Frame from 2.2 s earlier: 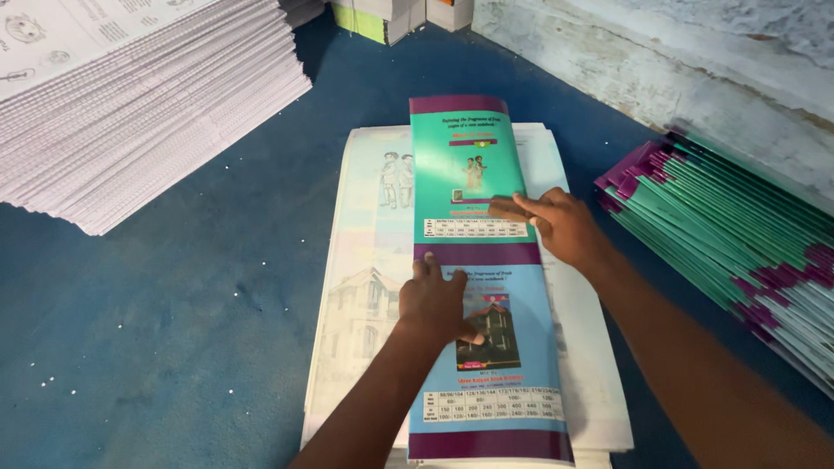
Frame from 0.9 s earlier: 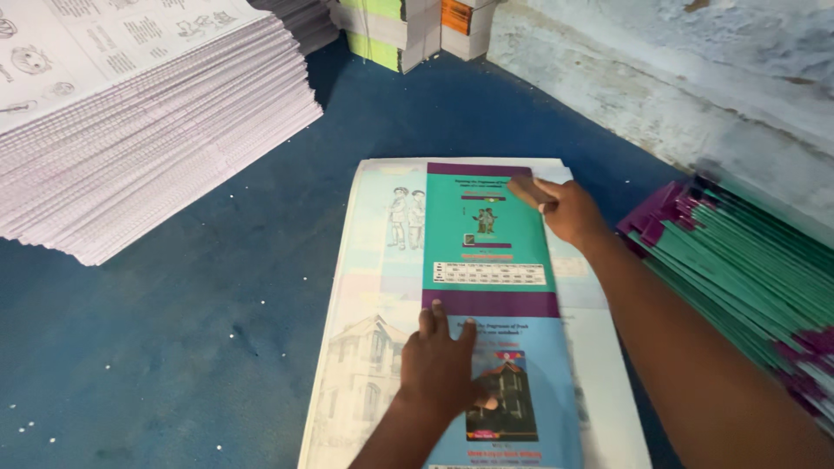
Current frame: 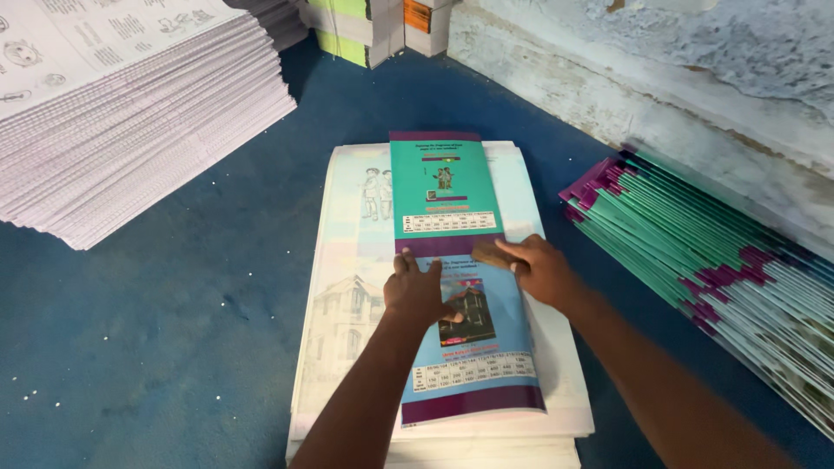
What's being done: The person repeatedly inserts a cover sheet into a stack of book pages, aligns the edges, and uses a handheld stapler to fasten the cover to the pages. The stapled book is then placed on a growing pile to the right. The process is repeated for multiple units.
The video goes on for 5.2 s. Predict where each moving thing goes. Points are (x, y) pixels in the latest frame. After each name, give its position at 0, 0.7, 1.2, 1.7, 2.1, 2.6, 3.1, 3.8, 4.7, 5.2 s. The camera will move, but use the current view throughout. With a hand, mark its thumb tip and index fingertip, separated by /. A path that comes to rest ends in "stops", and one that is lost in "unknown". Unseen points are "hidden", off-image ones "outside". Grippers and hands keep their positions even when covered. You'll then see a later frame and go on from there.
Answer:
green and blue printed cover sheet: (452, 246) (451, 237) (450, 236) (445, 236) (442, 238) (448, 239) (477, 250) (492, 247) (783, 180) (744, 217)
brown wooden creasing tool: (502, 259) (518, 336) (523, 382) (534, 340) (591, 321) hidden hidden hidden (607, 349) (607, 349)
left hand: (458, 322)/(436, 259) (454, 305)/(432, 247) (452, 304)/(431, 244) (446, 304)/(425, 243) (443, 305)/(423, 243) (453, 309)/(426, 247) (471, 294)/(446, 244) (447, 283)/(431, 234) (442, 313)/(426, 259) (430, 320)/(415, 272)
right hand: (516, 266)/(499, 239) (529, 338)/(502, 317) (535, 378)/(504, 358) (539, 353)/(521, 324) (579, 319)/(585, 298) (553, 301)/(565, 286) (522, 279)/(521, 281) (526, 263)/(520, 259) (792, 170)/(771, 157) (769, 265)/(759, 248)

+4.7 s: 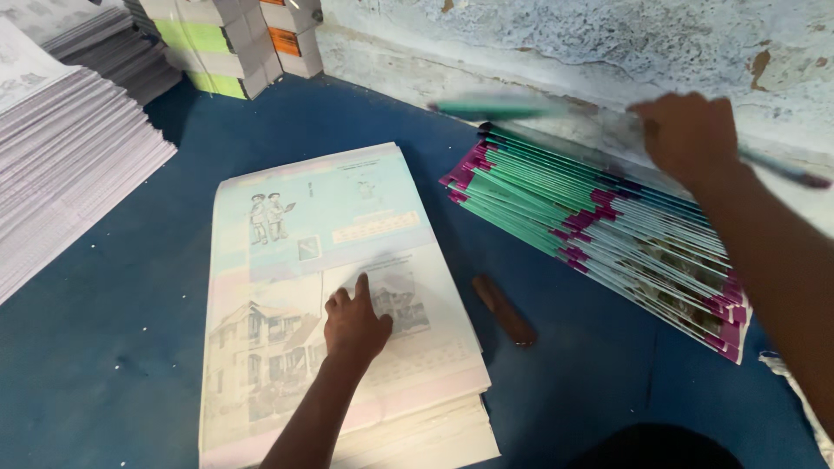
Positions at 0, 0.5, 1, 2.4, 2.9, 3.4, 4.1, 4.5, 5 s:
green and blue printed cover sheet: (625, 134) (615, 170) (616, 162) stops
green and blue printed cover sheet: (326, 268) (326, 268) (326, 268) (330, 260) (339, 251) (383, 253) (398, 251) (411, 244) (366, 225)
left hand: (387, 322)/(359, 273) (375, 332)/(351, 289) (378, 331)/(356, 296) (348, 326)/(335, 298) (241, 323)/(226, 321) (308, 330)/(282, 312) (336, 322)/(315, 313) (337, 317)/(343, 293) (350, 262)/(347, 297)
right hand: (647, 122)/(630, 114) (656, 205)/(646, 193) (591, 223)/(592, 191) (449, 281)/(448, 270) (466, 270)/(460, 252) (505, 258)/(499, 229) (446, 263)/(451, 223) (423, 283)/(409, 248) (372, 321)/(354, 288)

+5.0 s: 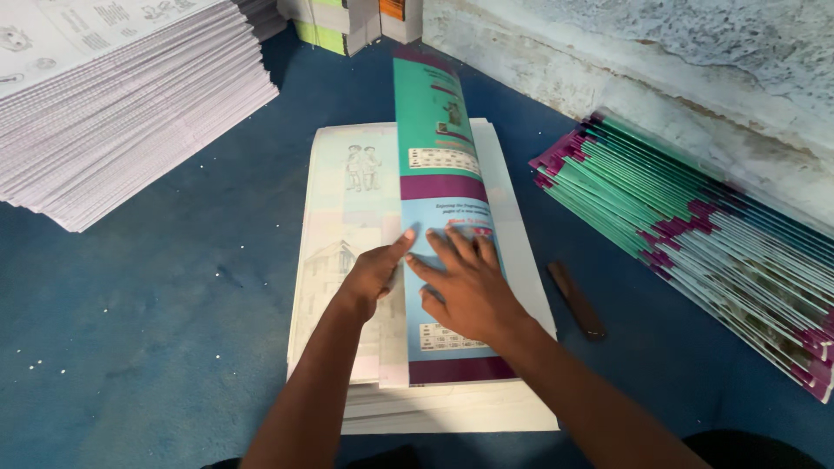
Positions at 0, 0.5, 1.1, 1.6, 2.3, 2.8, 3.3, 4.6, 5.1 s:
green and blue printed cover sheet: (446, 199) (440, 200) (442, 211) (447, 216) (447, 219) (447, 218) (446, 223) (443, 230) (438, 227)
left hand: (410, 235)/(401, 268) (411, 240)/(414, 252) (409, 258)/(397, 269) (414, 270)/(387, 264) (411, 271)/(384, 262) (411, 271)/(383, 262) (409, 269)/(408, 260) (434, 307)/(414, 268) (428, 303)/(437, 247)
right hand: (425, 294)/(413, 260) (443, 232)/(453, 193) (443, 240)/(457, 195) (439, 249)/(454, 200) (436, 250)/(451, 201) (436, 252)/(453, 204) (433, 258)/(449, 210) (501, 240)/(503, 218) (576, 314)/(597, 309)

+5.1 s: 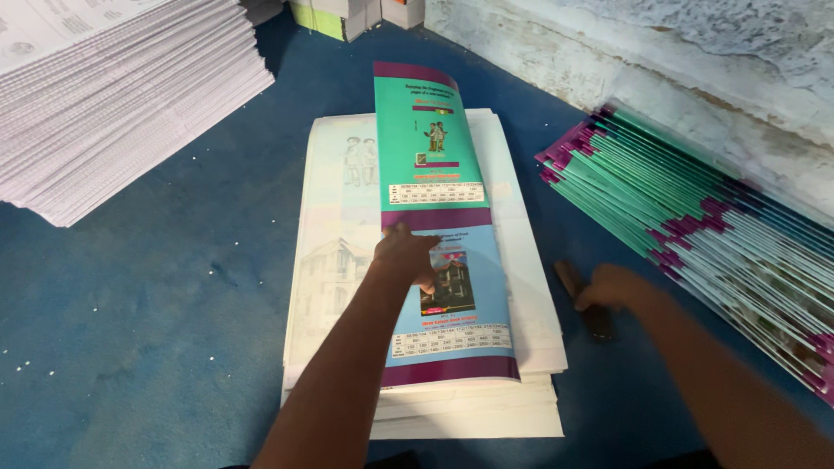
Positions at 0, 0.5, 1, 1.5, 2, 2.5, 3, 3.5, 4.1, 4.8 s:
green and blue printed cover sheet: (438, 218) (433, 220) (433, 225) (435, 239) (440, 257) (449, 274) (453, 274) (444, 254) (438, 223) (435, 216)
brown wooden creasing tool: (584, 300) (538, 240) (487, 264) (473, 212) (471, 178) (479, 149) (482, 149) (479, 186) (481, 208) (491, 261)
left hand: (428, 294)/(437, 238) (423, 295)/(433, 242) (422, 301)/(434, 249) (422, 320)/(434, 261) (429, 346)/(437, 280) (439, 360)/(443, 295) (442, 355)/(447, 294) (438, 333)/(443, 273) (434, 300)/(434, 237) (432, 287)/(430, 229)
right hand: (576, 305)/(597, 300) (548, 250)/(536, 226) (499, 273)/(479, 248) (487, 220)/(471, 200) (488, 191)/(474, 167) (492, 164)/(486, 135) (493, 160)/(486, 136) (494, 200)/(481, 177) (497, 220)/(481, 197) (505, 271)/(486, 247)

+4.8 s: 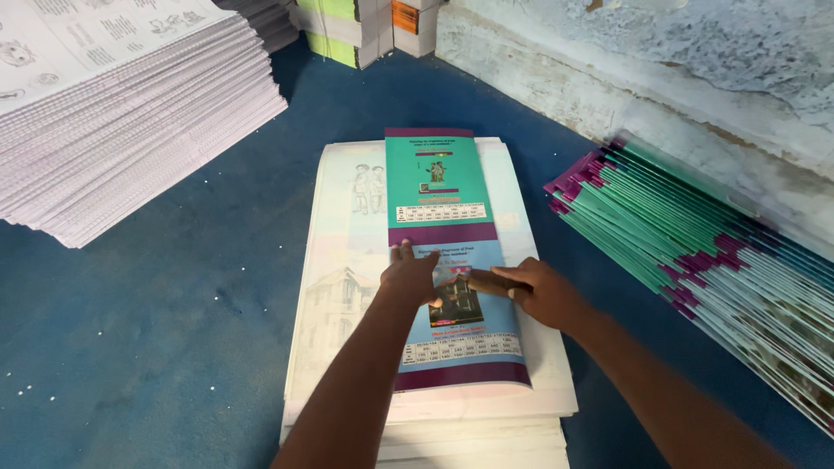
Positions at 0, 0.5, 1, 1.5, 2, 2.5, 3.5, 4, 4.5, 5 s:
green and blue printed cover sheet: (443, 236) (441, 233) (439, 228) (435, 228) (436, 233) (467, 249) (666, 161) (739, 184) (731, 210) (739, 199)
brown wooden creasing tool: (499, 285) (516, 335) (524, 374) (575, 315) (589, 323) (627, 332) stops
left hand: (438, 307)/(438, 248) (432, 302)/(423, 241) (428, 295)/(419, 241) (425, 293)/(416, 245) (427, 302)/(418, 254) (467, 320)/(452, 280) (464, 305)/(437, 292) (452, 319)/(427, 297) (444, 326)/(416, 299) (452, 325)/(422, 287)
right hand: (513, 293)/(494, 268) (512, 337)/(489, 314) (519, 367)/(490, 347) (536, 315)/(531, 284) (563, 308)/(579, 284) (522, 267)/(539, 259) (706, 157)/(706, 126) (778, 204)/(760, 179) (747, 262)/(739, 234) (566, 265)/(581, 250)

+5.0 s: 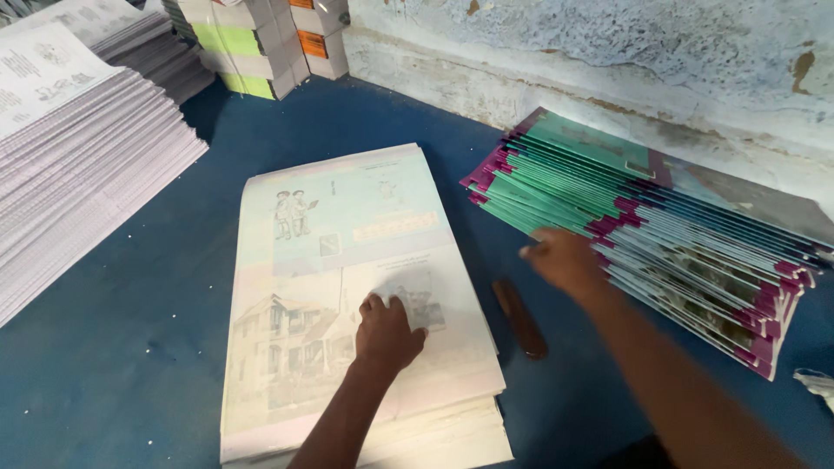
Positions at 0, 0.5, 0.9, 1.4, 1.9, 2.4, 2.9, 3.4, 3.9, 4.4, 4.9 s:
green and blue printed cover sheet: (345, 264) (345, 264) (351, 261) (351, 260) (356, 255) (355, 255) (362, 254) (392, 258) (409, 256) (419, 254) (423, 250)
left hand: (424, 334)/(390, 301) (432, 329)/(404, 296) (420, 301)/(398, 281) (336, 288)/(317, 275) (307, 335)/(268, 332) (308, 334)/(267, 331) (275, 312)/(261, 311) (317, 318)/(301, 318) (355, 323)/(328, 324) (371, 321)/(336, 303) (382, 295)/(381, 299)
right hand: (524, 253)/(535, 236) (472, 307)/(487, 293) (471, 311)/(487, 298) (478, 285)/(476, 270) (481, 292)/(488, 268) (475, 294)/(492, 256) (481, 290)/(492, 265) (513, 275)/(519, 265) (543, 258)/(532, 224) (521, 239)/(516, 206) (441, 270)/(434, 226)

